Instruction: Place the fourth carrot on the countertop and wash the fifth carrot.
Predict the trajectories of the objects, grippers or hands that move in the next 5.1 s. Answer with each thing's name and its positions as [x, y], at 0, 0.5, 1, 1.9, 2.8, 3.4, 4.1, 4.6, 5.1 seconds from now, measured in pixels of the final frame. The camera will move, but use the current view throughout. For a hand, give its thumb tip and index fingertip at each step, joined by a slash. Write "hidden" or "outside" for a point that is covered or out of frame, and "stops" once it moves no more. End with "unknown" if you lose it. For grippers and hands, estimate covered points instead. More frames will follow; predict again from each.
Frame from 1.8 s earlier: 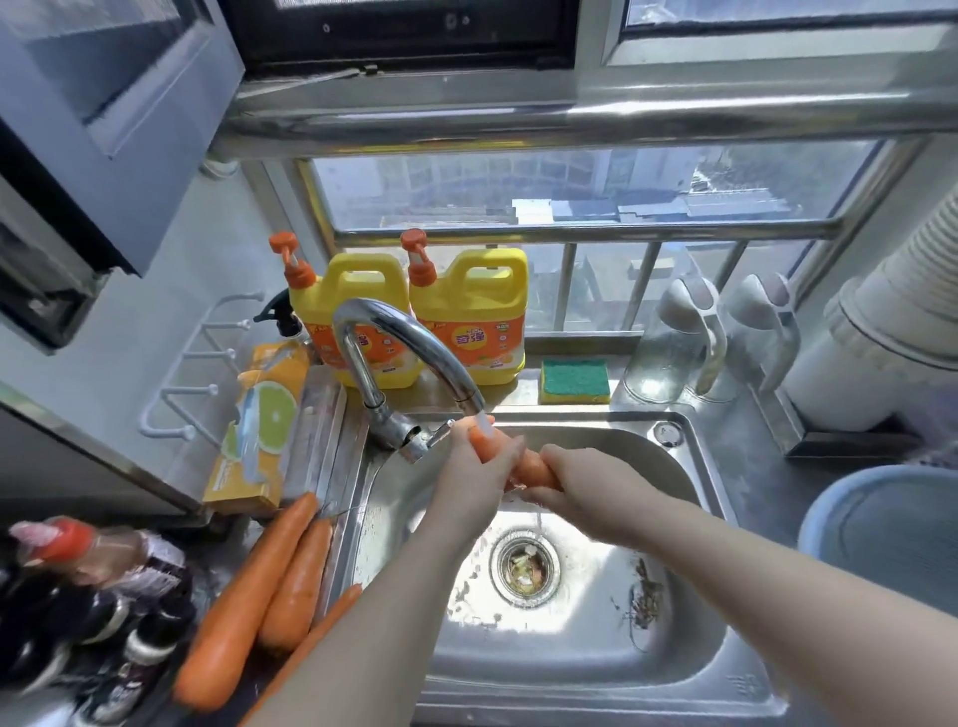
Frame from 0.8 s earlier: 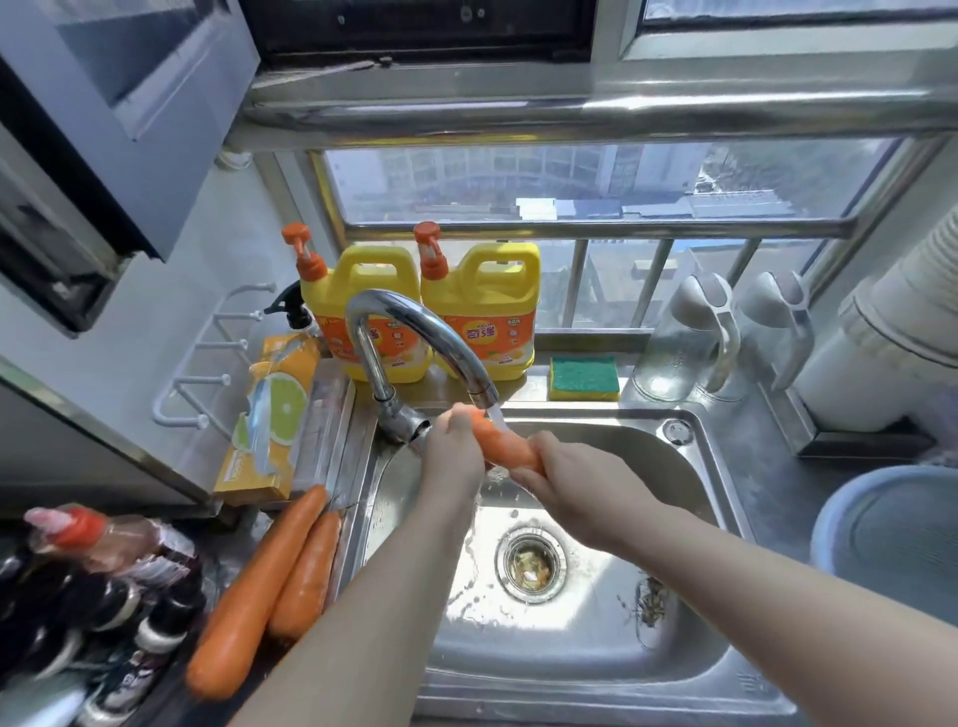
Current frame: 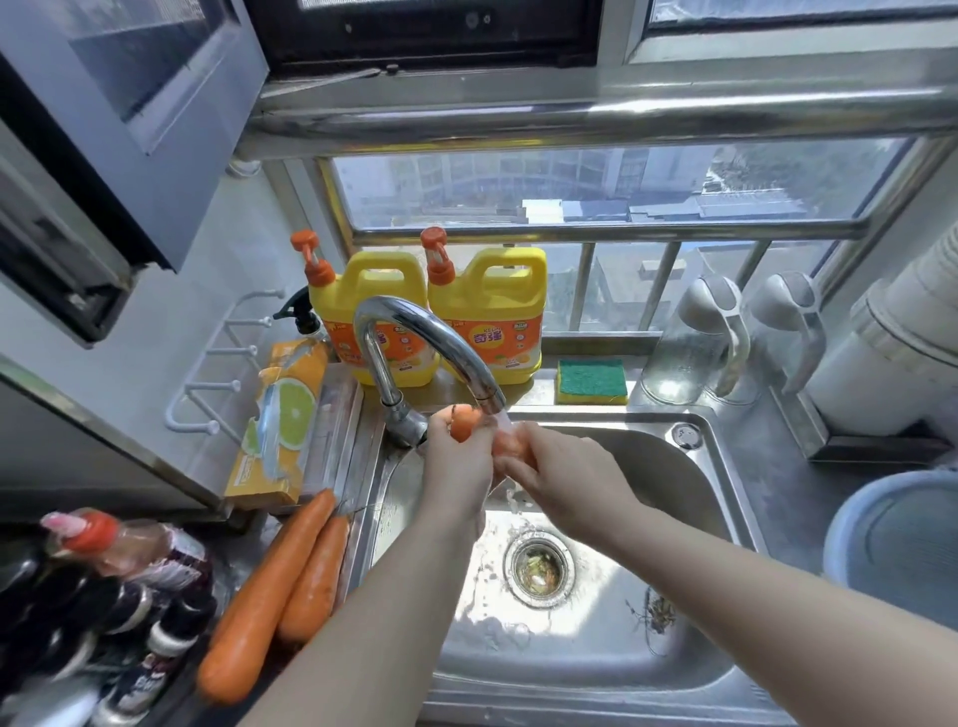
orange carrot: [524, 451] [524, 450] [530, 460] [523, 460] [506, 456] [515, 449] [494, 450] [478, 460] [498, 466]
left hand: [493, 420]/[480, 413] [480, 434]/[494, 441] [495, 439]/[498, 431] [486, 432]/[495, 449] [452, 423]/[466, 439] [481, 416]/[477, 437] [460, 419]/[459, 439] [443, 432]/[440, 447] [493, 479]/[495, 486]
right hand: [492, 456]/[522, 468] [486, 453]/[494, 452] [514, 439]/[509, 450] [496, 469]/[502, 472] [497, 468]/[526, 459] [483, 458]/[507, 463] [499, 455]/[515, 468] [493, 457]/[513, 473] [528, 415]/[529, 427]

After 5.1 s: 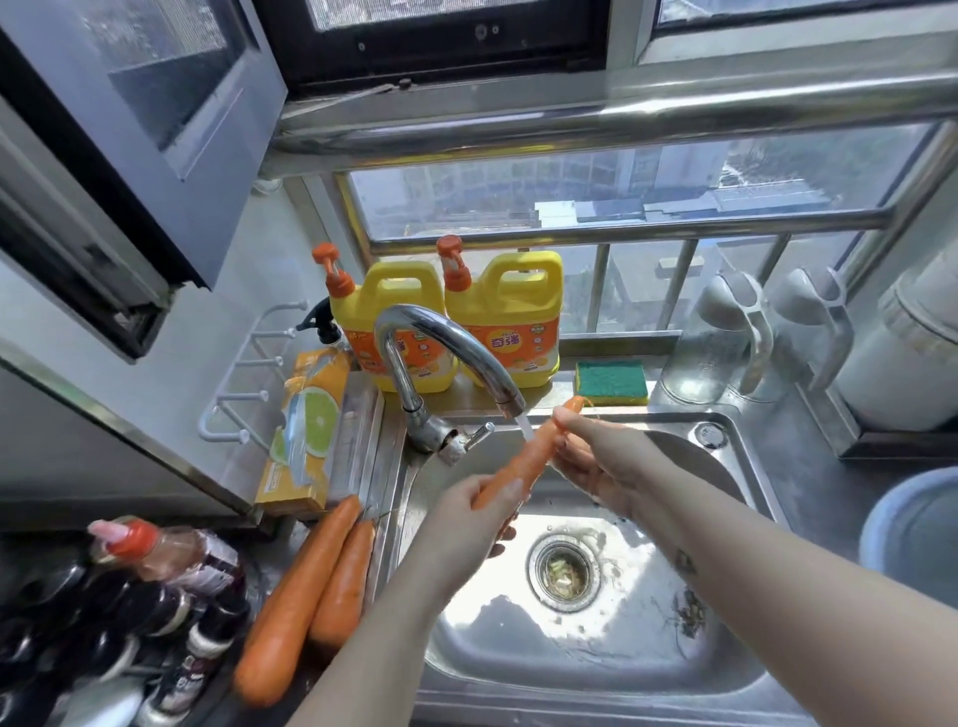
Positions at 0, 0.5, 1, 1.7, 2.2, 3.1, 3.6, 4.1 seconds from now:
orange carrot: [519, 469] [516, 504] [508, 508] [505, 521] [503, 523] [515, 505] [520, 527] [524, 533]
left hand: [515, 482]/[517, 488] [518, 484]/[524, 532] [522, 521]/[515, 515] [516, 514]/[521, 531] [498, 497]/[518, 508] [544, 485]/[538, 509] [528, 470]/[542, 519] [521, 473]/[547, 492]
right hand: [548, 418]/[549, 429] [540, 447]/[521, 465] [523, 448]/[516, 459] [533, 436]/[522, 454] [512, 439]/[506, 458] [512, 432]/[515, 438] [509, 458]/[506, 471] [516, 434]/[504, 463]

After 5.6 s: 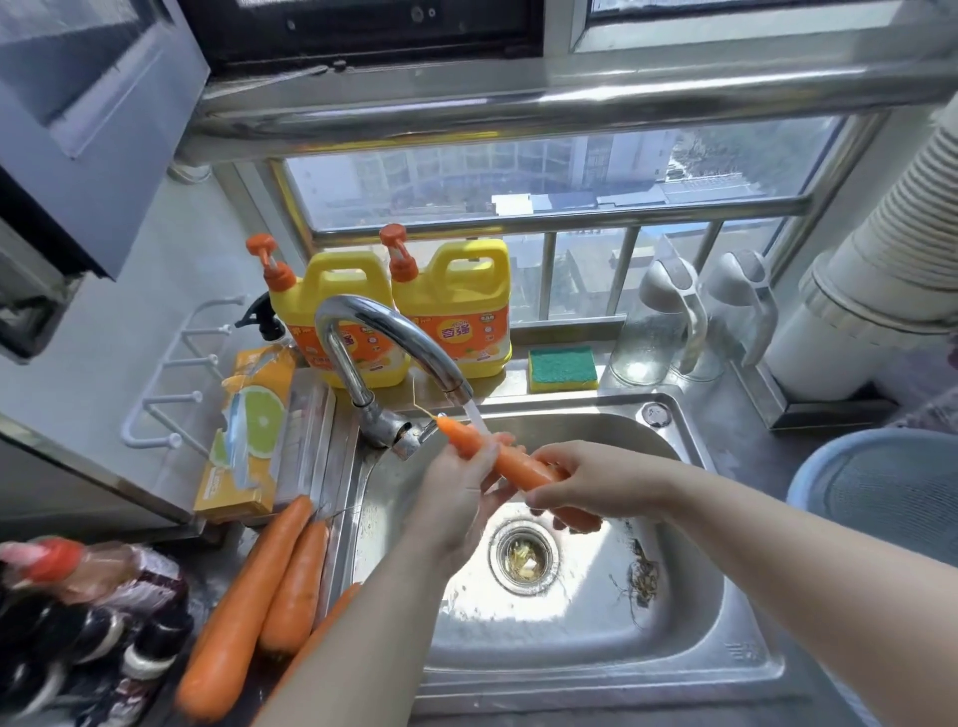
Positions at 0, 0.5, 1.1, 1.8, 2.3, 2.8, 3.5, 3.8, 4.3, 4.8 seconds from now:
orange carrot: [522, 471] [516, 450] [538, 445] [519, 451] [502, 441] [476, 431] [476, 430] [477, 426] [463, 427] [470, 421]
left hand: [493, 444]/[502, 441] [459, 420]/[480, 425] [495, 429]/[493, 418] [435, 413]/[468, 423] [472, 429]/[498, 428] [451, 412]/[480, 421] [474, 415]/[485, 419] [486, 427]/[488, 416] [477, 417]/[481, 415] [484, 433]/[487, 418]
right hand: [524, 505]/[524, 491] [527, 486]/[539, 460] [548, 478]/[558, 459] [533, 488]/[531, 453] [515, 431]/[528, 446] [494, 439]/[488, 427] [511, 464]/[500, 424] [512, 459]/[498, 429] [498, 462]/[486, 434] [505, 450]/[494, 447]

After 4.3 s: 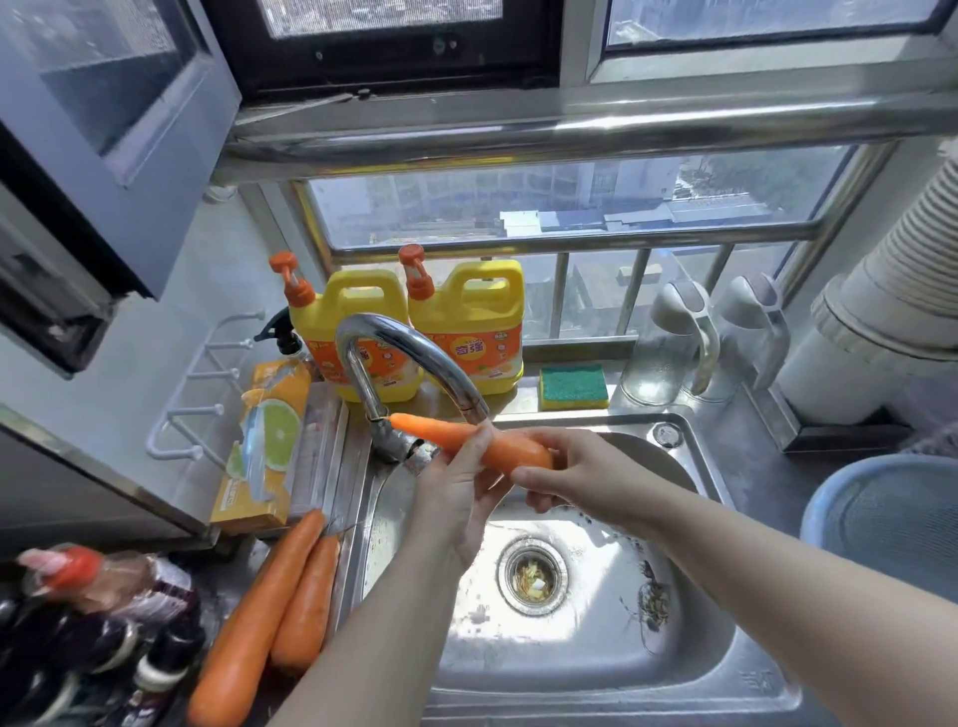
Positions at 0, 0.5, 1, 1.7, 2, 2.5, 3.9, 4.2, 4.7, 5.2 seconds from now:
orange carrot: [477, 444] [484, 438] [471, 444] [468, 445] [488, 463] [521, 475] [552, 489] [551, 493] [535, 493] [521, 481]
left hand: [492, 434]/[495, 432] [498, 451]/[501, 436] [449, 427]/[485, 435] [462, 442]/[482, 434] [458, 438]/[479, 438] [509, 454]/[498, 456] [489, 453]/[505, 447] [445, 449]/[475, 441] [468, 450]/[485, 456] [484, 445]/[509, 459]
right hand: [512, 480]/[499, 452] [519, 468]/[508, 464] [505, 486]/[492, 446] [516, 447]/[503, 448] [526, 500]/[525, 444] [541, 513]/[531, 481] [580, 530]/[580, 511] [594, 529]/[590, 513] [570, 526]/[578, 513] [532, 510]/[543, 503]

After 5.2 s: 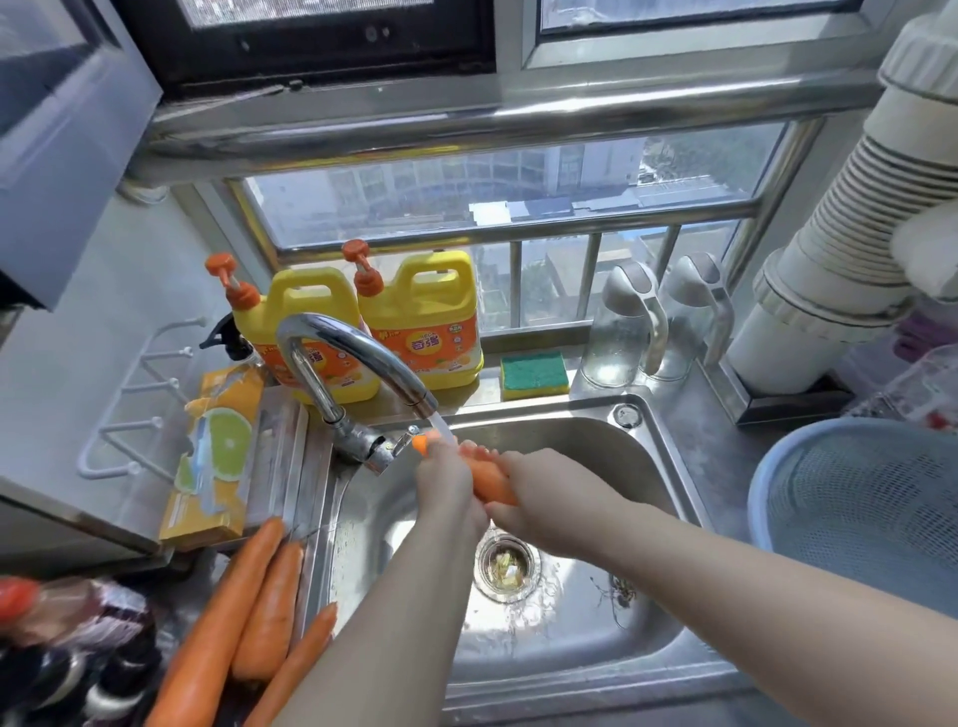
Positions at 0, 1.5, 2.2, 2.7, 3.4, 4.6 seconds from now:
orange carrot: [479, 472] [460, 493] [456, 494] [454, 490] [449, 476] [470, 473]
left hand: [443, 439]/[467, 452] [436, 476]/[476, 556] [434, 457]/[484, 503] [432, 460]/[475, 505] [424, 450]/[464, 515] [449, 467]/[464, 457]
right hand: [490, 500]/[501, 493] [430, 446]/[442, 460] [456, 413]/[427, 434] [429, 469]/[428, 444] [435, 455]/[453, 461] [448, 492]/[450, 448]

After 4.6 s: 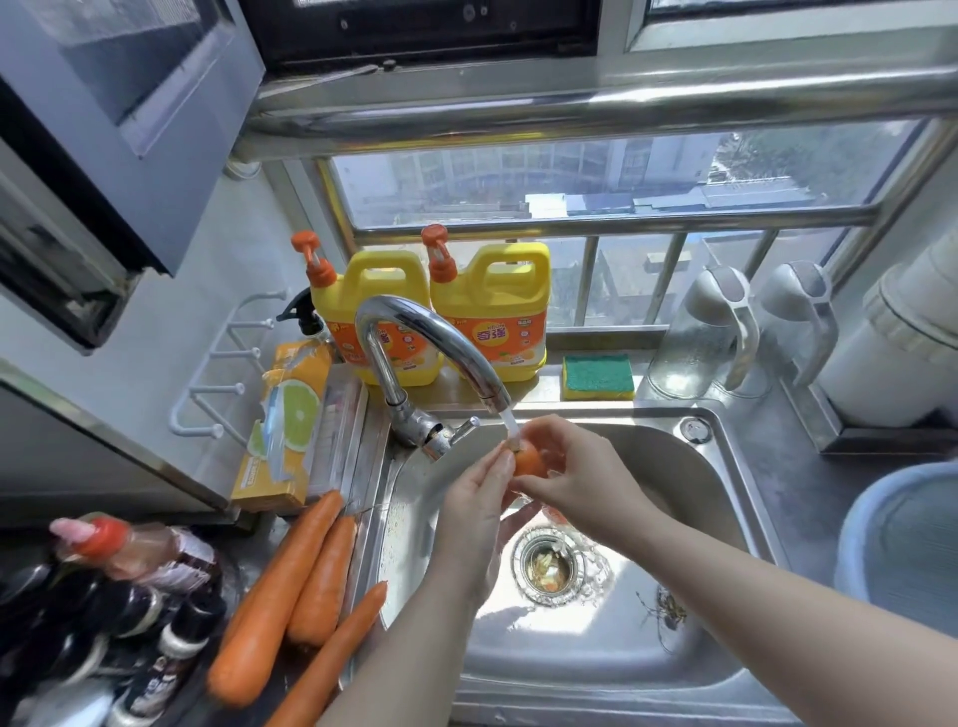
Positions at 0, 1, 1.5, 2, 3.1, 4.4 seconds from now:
orange carrot: [531, 472] [543, 456] [539, 463] [546, 448] [563, 458] [606, 466]
left hand: [510, 464]/[525, 454] [512, 447]/[514, 433] [502, 437]/[516, 444] [515, 442]/[516, 425] [507, 437]/[519, 441] [504, 442]/[519, 448]
right hand: [507, 489]/[513, 444] [513, 469]/[507, 452] [507, 472]/[504, 467] [513, 455]/[510, 457] [507, 474]/[525, 456] [604, 497]/[619, 472]

